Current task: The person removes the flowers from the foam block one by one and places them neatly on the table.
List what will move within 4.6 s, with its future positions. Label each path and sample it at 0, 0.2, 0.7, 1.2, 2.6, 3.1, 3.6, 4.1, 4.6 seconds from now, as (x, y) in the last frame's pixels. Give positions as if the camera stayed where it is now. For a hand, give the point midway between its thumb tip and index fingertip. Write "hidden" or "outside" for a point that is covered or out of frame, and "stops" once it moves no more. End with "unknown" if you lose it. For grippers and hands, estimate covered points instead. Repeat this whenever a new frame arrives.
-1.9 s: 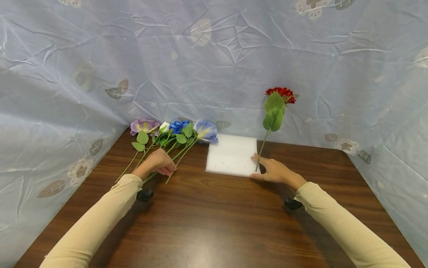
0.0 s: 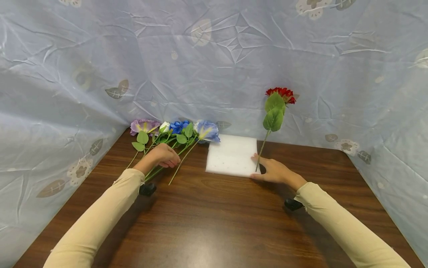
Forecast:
left hand: (179, 160) (185, 156) (216, 149) (244, 150) (261, 152) (262, 153) (263, 153) (263, 153) (263, 148)

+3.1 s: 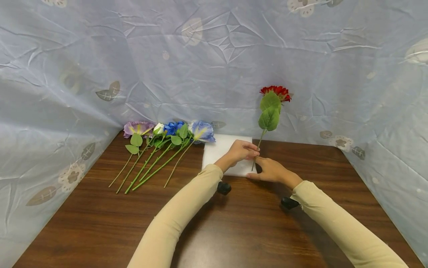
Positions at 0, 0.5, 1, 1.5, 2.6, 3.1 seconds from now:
red artificial flower with green leaves: (270, 118) (270, 118) (272, 120) (273, 112) (228, 96) (201, 97)
left hand: (258, 152) (258, 152) (259, 152) (259, 147) (217, 134) (189, 134)

